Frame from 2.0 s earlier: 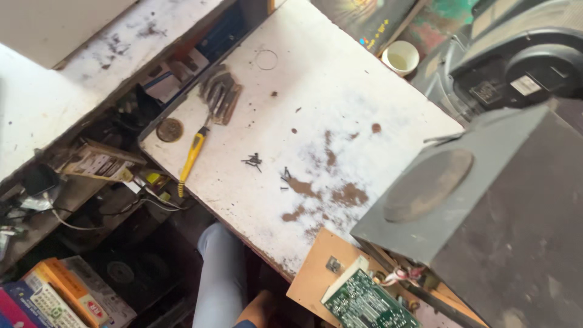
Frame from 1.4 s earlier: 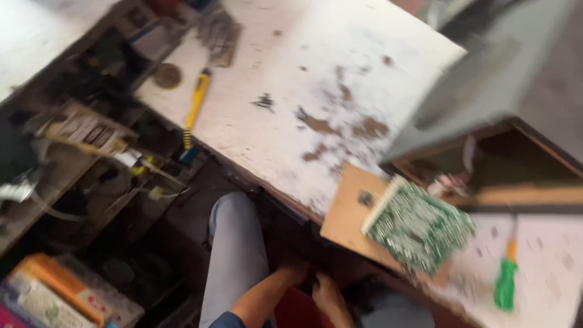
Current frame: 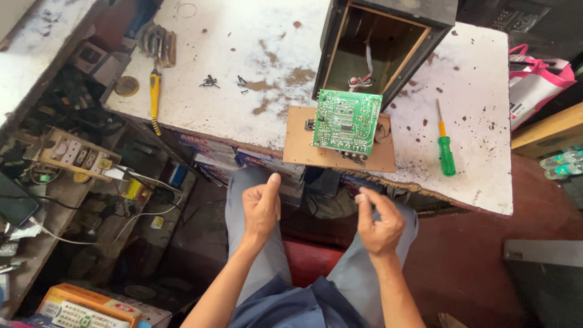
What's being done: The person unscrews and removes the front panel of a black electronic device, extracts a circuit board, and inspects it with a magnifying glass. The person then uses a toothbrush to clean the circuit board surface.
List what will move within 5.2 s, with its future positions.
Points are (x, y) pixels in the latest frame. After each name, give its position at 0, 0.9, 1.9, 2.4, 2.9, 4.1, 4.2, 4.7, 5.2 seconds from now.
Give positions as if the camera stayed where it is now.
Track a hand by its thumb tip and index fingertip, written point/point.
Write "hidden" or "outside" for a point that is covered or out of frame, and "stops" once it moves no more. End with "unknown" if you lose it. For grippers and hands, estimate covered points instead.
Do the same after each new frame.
circuit board with heatsink: (347, 122) (357, 117) (351, 118) (350, 117) (349, 118) (352, 122) (353, 123) (386, 120) (393, 131)
left hand: (273, 177)/(273, 209) (328, 138)/(319, 104) (330, 144)/(319, 111) (326, 145)/(318, 112) (324, 145)/(319, 112) (331, 148)/(318, 111) (341, 150)/(326, 110) (409, 151)/(390, 124) (404, 178)/(414, 141)
right hand: (364, 196)/(364, 188) (373, 137)/(378, 119) (363, 137)/(375, 117) (365, 138)/(374, 123) (364, 141)/(371, 128) (373, 140)/(380, 126) (380, 141)/(381, 127) (427, 143)/(387, 116) (414, 138)/(380, 124)

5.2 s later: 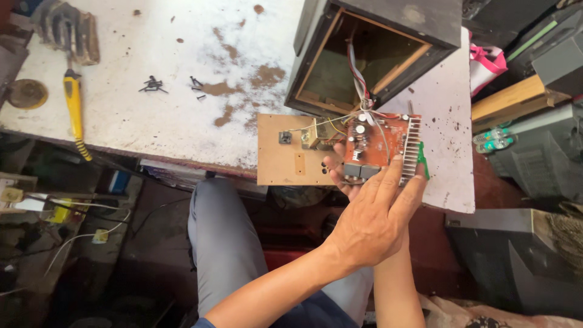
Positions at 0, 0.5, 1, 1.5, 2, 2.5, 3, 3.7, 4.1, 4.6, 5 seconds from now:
circuit board with heatsink: (383, 147) (379, 148) (377, 143) (374, 142) (376, 142) (378, 144) (380, 145) (382, 149) (386, 154) (385, 161) (392, 149)
left hand: (404, 213)/(417, 173) (397, 217)/(414, 182) (398, 210)/(412, 177) (400, 223)/(409, 195) (398, 224)/(405, 204) (371, 214)/(382, 195) (349, 135)/(365, 112) (385, 136)/(374, 120) (385, 160)/(379, 125) (389, 140)/(355, 131) (364, 138)/(383, 112)
right hand: (404, 153)/(364, 134) (392, 159)/(350, 139) (395, 155)/(351, 135) (388, 148)/(344, 136) (395, 150)/(348, 137) (416, 148)/(366, 125) (417, 154)/(383, 126) (418, 157)/(375, 131) (415, 169)/(390, 129) (402, 178)/(393, 138) (430, 158)/(393, 126)

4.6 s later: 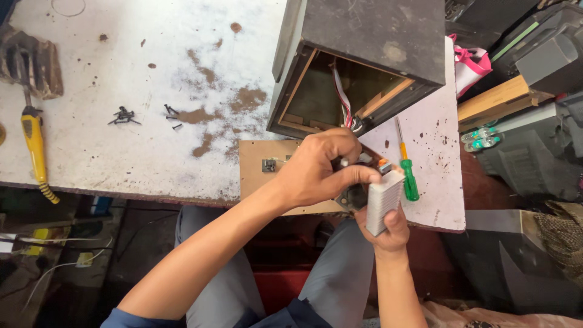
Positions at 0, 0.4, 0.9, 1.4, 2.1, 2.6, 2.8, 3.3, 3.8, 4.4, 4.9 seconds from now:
circuit board with heatsink: (375, 190) (383, 176) (382, 181) (384, 177) (388, 171) (392, 175) (389, 173) (386, 174) (386, 170) (395, 182) (405, 203)
left hand: (378, 177)/(341, 165) (352, 172)/(372, 146) (361, 171)/(363, 150) (385, 195)/(362, 165) (376, 202)/(378, 174) (397, 216)/(374, 196) (395, 217)/(367, 195) (391, 229)/(364, 184) (402, 215)/(373, 200) (330, 185)/(321, 180) (306, 173)/(308, 163)
right hand: (393, 211)/(383, 163) (423, 188)/(383, 150) (411, 191)/(385, 151) (414, 183)/(384, 150) (416, 179)/(385, 155) (416, 184)/(371, 165) (419, 180)/(388, 158) (413, 185)/(386, 158) (415, 182)/(379, 156) (433, 187)/(376, 151) (444, 209)/(387, 174)

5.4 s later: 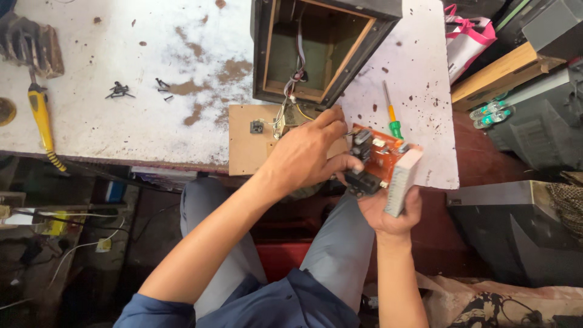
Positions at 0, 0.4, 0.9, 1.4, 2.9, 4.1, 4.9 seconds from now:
circuit board with heatsink: (383, 168) (383, 168) (423, 166) (455, 144) (452, 130) (452, 130) (470, 119)
wooden panel with black face: (273, 137) (273, 137) (273, 137) (295, 142) (344, 97) (417, 51) (399, 47)
black speaker cabinet: (321, 42) (321, 42) (321, 42) (321, 42) (351, 17) (432, 33) (395, 35)
left hand: (359, 163)/(341, 135) (364, 152)/(341, 146) (343, 137)/(333, 128) (255, 179)/(261, 143) (370, 68)/(389, 44) (375, 77)/(370, 4) (390, 219)/(394, 176)
right hand: (419, 191)/(379, 143) (416, 198)/(376, 147) (461, 191)/(418, 137) (445, 153)/(468, 138) (322, 126)/(355, 105) (387, 100)/(419, 83) (452, 124)/(496, 116)

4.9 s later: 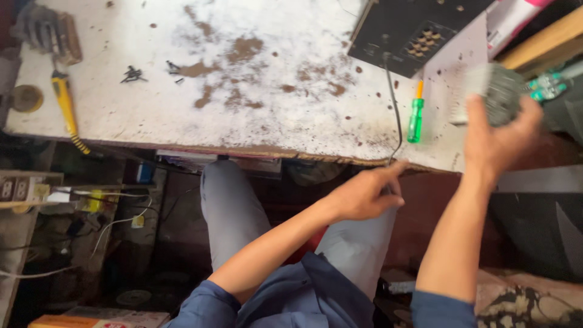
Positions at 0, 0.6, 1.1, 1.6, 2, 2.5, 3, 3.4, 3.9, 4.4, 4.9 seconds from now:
circuit board with heatsink: (492, 95) (271, 97) (288, 81) (302, 76) (305, 79) (301, 77) (296, 71) (307, 87) (326, 112) (334, 122) (339, 123)
small black plate with holes: hidden hidden (318, 104) (325, 97) (321, 96) (317, 93) (309, 86) (304, 82) (298, 77) (197, 68) (101, 59)
left hand: (396, 202)/(404, 157) (252, 119)/(265, 100) (265, 107)/(272, 84) (274, 90)/(288, 81) (271, 93)/(297, 87) (269, 93)/(294, 85) (275, 99)/(274, 74) (294, 122)/(285, 87) (303, 140)/(315, 124) (303, 148)/(307, 120) (113, 90)/(94, 75)
right hand: (472, 101)/(524, 91) (267, 139)/(306, 76) (340, 111)/(340, 97) (349, 98)/(351, 92) (350, 96)/(351, 86) (319, 104)/(332, 90) (355, 106)/(353, 97) (356, 95)/(350, 85) (361, 117)/(359, 105) (355, 118)/(356, 108) (361, 117)/(362, 113)

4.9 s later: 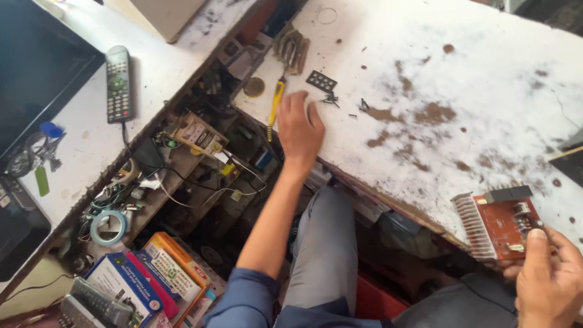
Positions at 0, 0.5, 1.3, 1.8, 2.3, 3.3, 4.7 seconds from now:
circuit board with heatsink: (499, 224) (498, 232) (479, 215) stops
small black plate with holes: (321, 81) (395, 109) (524, 157) (522, 160) (525, 162) (515, 144) (534, 167)
left hand: (314, 105)/(309, 90) (320, 79)/(327, 78) (529, 143)/(529, 138) (524, 152)/(517, 141) (526, 156)/(515, 144) (520, 148)/(512, 132) (539, 163)/(538, 149)
right hand: (535, 232)/(535, 228) (534, 241)/(545, 239) outside outside outside outside outside

